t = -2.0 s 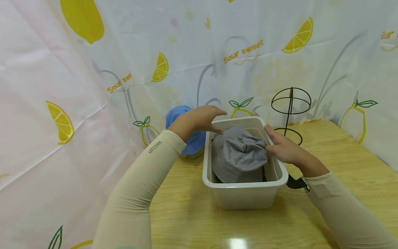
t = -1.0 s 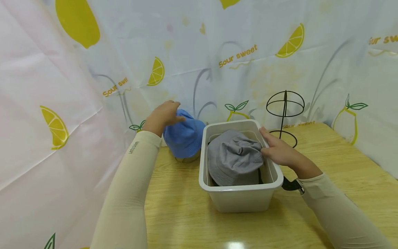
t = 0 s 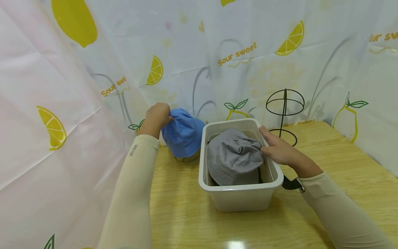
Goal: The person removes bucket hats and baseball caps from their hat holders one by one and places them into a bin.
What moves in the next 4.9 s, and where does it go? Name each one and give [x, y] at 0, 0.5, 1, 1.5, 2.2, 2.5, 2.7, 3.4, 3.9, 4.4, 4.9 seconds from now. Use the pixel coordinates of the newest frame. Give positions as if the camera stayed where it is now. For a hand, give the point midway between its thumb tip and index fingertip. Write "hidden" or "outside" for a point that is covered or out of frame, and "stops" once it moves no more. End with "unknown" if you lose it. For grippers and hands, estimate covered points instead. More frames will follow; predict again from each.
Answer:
blue bucket hat: [183, 133] [183, 132] [182, 126] [180, 121] [184, 115] [186, 112] [189, 109] [201, 105] [214, 107] [224, 114] [235, 118]
left hand: [166, 119] [165, 113] [164, 103] [162, 98] [164, 90] [166, 86] [168, 83] [179, 78] [191, 79] [202, 85] [212, 88]

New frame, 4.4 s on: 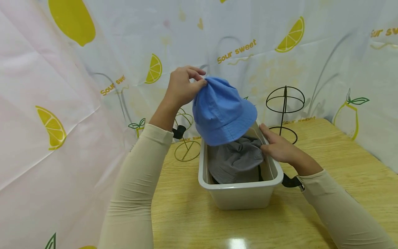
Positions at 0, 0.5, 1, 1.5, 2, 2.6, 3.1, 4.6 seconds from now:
blue bucket hat: [223, 112] [234, 116] [238, 121] [232, 127] [227, 134] [231, 142] [234, 148] [238, 155]
left hand: [201, 83] [211, 86] [216, 92] [208, 101] [206, 108] [214, 119] [223, 131] [243, 150]

